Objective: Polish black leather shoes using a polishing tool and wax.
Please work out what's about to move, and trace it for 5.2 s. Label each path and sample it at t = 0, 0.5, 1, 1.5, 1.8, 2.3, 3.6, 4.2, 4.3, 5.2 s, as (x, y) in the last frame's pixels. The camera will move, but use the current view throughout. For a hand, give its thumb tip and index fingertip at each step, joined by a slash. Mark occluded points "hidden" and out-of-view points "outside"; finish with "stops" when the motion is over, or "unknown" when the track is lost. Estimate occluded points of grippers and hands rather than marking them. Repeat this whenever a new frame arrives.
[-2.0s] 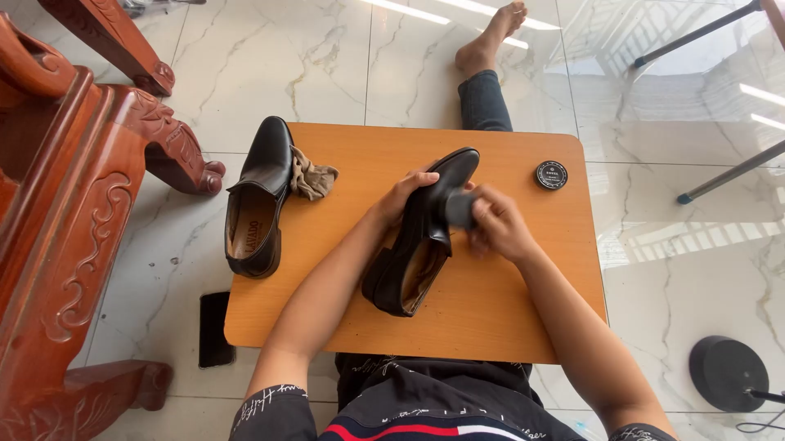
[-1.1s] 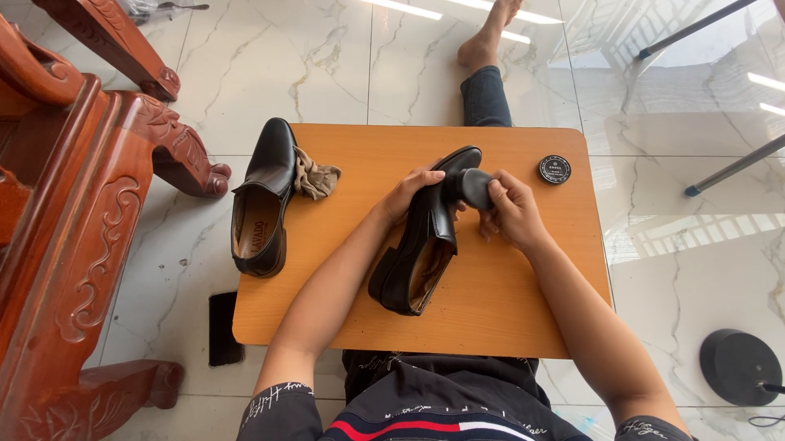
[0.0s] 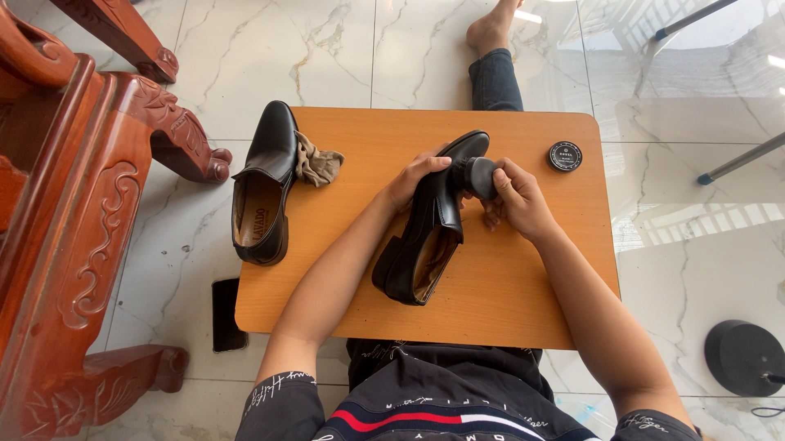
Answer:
black shoe brush: (480, 178) (467, 208) (478, 175) (480, 171) (476, 178) (480, 176) (481, 175) (479, 185) (480, 183) (489, 161)
right hand: (500, 168)/(486, 178) (483, 192)/(473, 199) (503, 167)/(491, 170) (505, 164)/(490, 173) (496, 169)/(484, 179) (501, 166)/(488, 175) (504, 167)/(489, 177) (500, 172)/(485, 181) (501, 171)/(487, 177) (511, 156)/(494, 167)

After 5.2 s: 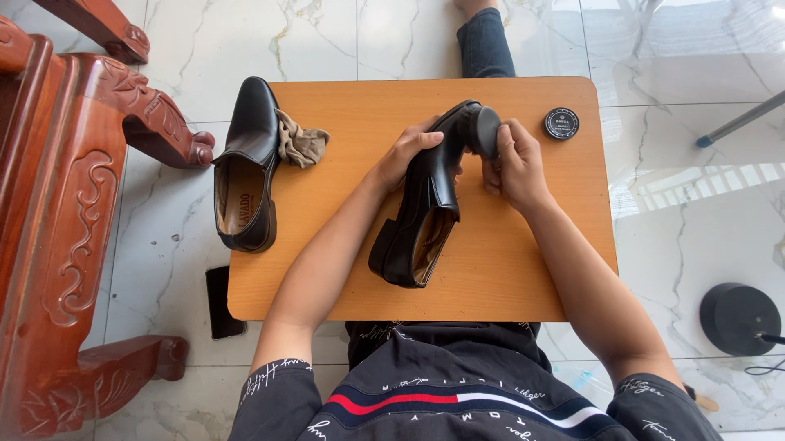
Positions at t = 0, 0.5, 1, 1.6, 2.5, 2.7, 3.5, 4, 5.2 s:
black shoe brush: (483, 131) (456, 166) (476, 144) (482, 148) (484, 131) (481, 137) (480, 145) (477, 151) (467, 170)
left hand: (448, 138)/(469, 125) (436, 115)/(454, 94) (436, 140)/(447, 109) (443, 140)/(457, 102) (374, 352)/(360, 360) (393, 345)/(381, 337) (414, 309)/(404, 293) (407, 355)/(412, 328) (409, 182)/(427, 136)
right hand: (507, 124)/(490, 137) (476, 151)/(465, 161) (499, 131)/(497, 121) (460, 167)/(499, 148) (461, 144)/(498, 137) (464, 148)/(499, 142) (461, 156)/(493, 149) (458, 165)/(489, 154) (454, 184)/(487, 176)

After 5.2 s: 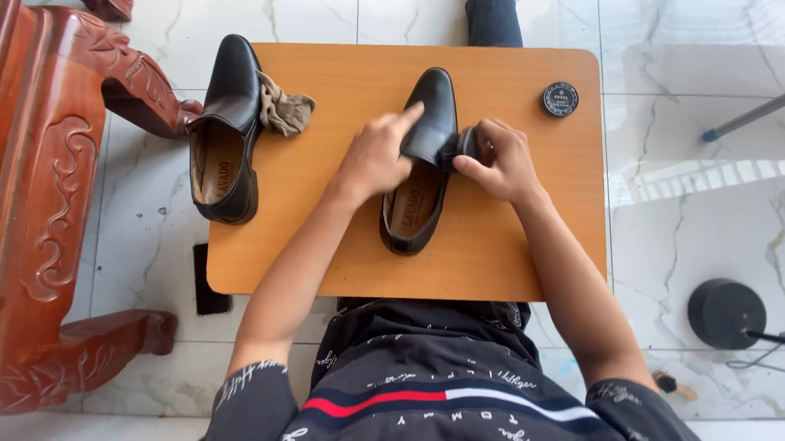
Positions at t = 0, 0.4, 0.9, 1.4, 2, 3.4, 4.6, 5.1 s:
black leather loafer: (421, 163) (425, 135) (426, 133) (425, 131) (423, 131) (430, 127) (427, 143) (428, 131)
black shoe brush: (465, 148) (452, 161) (450, 171) (455, 161) (432, 189) (402, 188) (448, 124) (422, 158)
left hand: (402, 157)/(424, 108) (410, 116)/(435, 73) (411, 120)/(439, 77) (410, 117)/(436, 73) (417, 118)/(437, 74) (425, 120)/(437, 83) stops
right hand: (450, 162)/(486, 156) (423, 201)/(475, 162) (416, 215)/(471, 170) (426, 203)/(479, 160) (404, 231)/(432, 159) (383, 242)/(369, 171) (422, 162)/(433, 97) (396, 186)/(400, 129)

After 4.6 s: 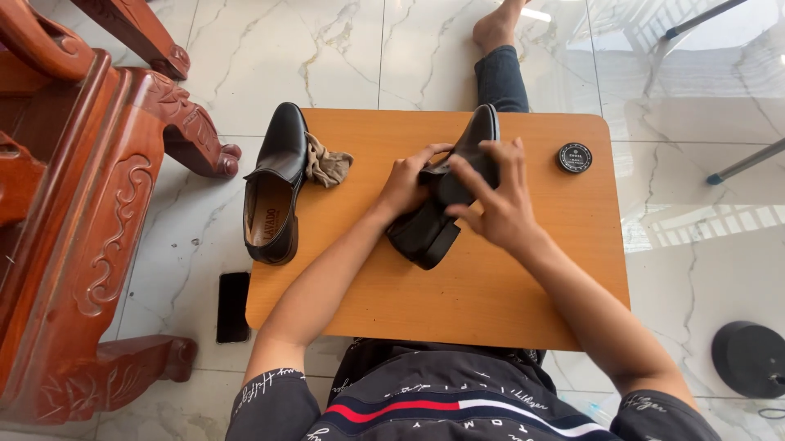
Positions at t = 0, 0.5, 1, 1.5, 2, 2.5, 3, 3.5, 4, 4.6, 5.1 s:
black leather loafer: (444, 194) (445, 183) (449, 178) (445, 193) (445, 189) (451, 177) (447, 181) (448, 190) (450, 187) (445, 181) (434, 166)
black shoe brush: (465, 180) (443, 209) (426, 234) (472, 184) (483, 173) (432, 237) (442, 215) (492, 163) (508, 162) (464, 204) (455, 193)
left hand: (445, 179)/(454, 146) (445, 177)/(455, 141) (445, 178)/(456, 146) (445, 177)/(456, 146) (446, 176)/(456, 146) (439, 177)/(456, 145) (444, 177)/(456, 145) (446, 178)/(457, 146) (435, 169)/(454, 131) (441, 181)/(446, 137) (425, 168)/(427, 115)
right hand: (442, 213)/(451, 158) (419, 234)/(423, 185) (411, 266)/(404, 220) (450, 210)/(460, 160) (456, 195)/(472, 146) (417, 278)/(407, 229) (424, 244)/(428, 195) (467, 181)/(492, 132) (517, 153)/(508, 138) (450, 229)/(462, 173) (449, 217)/(459, 161)

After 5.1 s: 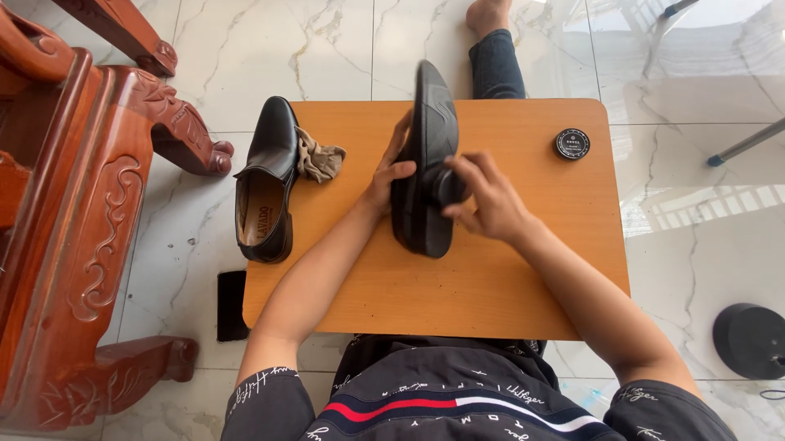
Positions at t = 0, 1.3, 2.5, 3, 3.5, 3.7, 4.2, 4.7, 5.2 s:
black leather loafer: (424, 159) (425, 159) (435, 181) (432, 212) (412, 231) (414, 228) (408, 232) (408, 224) (410, 221)
black shoe brush: (446, 186) (464, 155) (475, 156) (471, 170) (469, 170) (469, 160) (477, 154) (459, 178) (457, 186)
left hand: (415, 162)/(415, 106) (420, 165)/(411, 107) (439, 185)/(436, 115) (421, 174)/(438, 149) (434, 186)/(453, 159) (437, 188)/(464, 159) (431, 196)/(465, 179) (422, 179)/(451, 172) (422, 172)/(452, 159)
right hand: (441, 210)/(449, 153) (457, 174)/(465, 126) (468, 173)/(480, 131) (465, 196)/(479, 144) (461, 195)/(471, 142) (463, 180)/(469, 137) (480, 161)/(480, 129) (448, 204)/(461, 152) (446, 211)/(454, 159)

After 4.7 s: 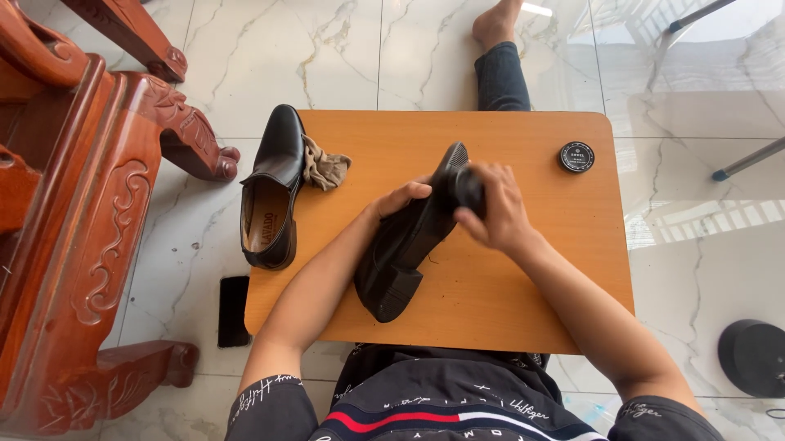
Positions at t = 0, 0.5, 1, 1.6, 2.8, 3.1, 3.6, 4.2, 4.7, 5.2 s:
black leather loafer: (412, 235) (415, 232) (418, 230) (419, 228) (427, 216) (439, 205) (454, 200) (430, 189) (424, 208) (414, 228)
black shoe brush: (465, 191) (463, 198) (467, 181) (464, 184) (476, 181) (485, 178) (488, 179) (472, 189) (482, 170) (460, 189)
left hand: (427, 191)/(456, 184) (428, 184)/(457, 172) (429, 182)/(455, 166) (431, 183)/(456, 153) (419, 174)/(423, 134) (432, 165)/(428, 132) (445, 178)/(452, 150) (424, 158)/(428, 161) (430, 171)/(439, 140) (424, 176)/(452, 137)
right hand: (453, 216)/(467, 166) (451, 223)/(460, 172) (460, 203)/(468, 159) (458, 205)/(465, 163) (497, 171)/(477, 164) (510, 163)/(485, 165) (491, 181)/(494, 157) (452, 208)/(472, 159) (473, 191)/(489, 149) (446, 213)/(467, 159)

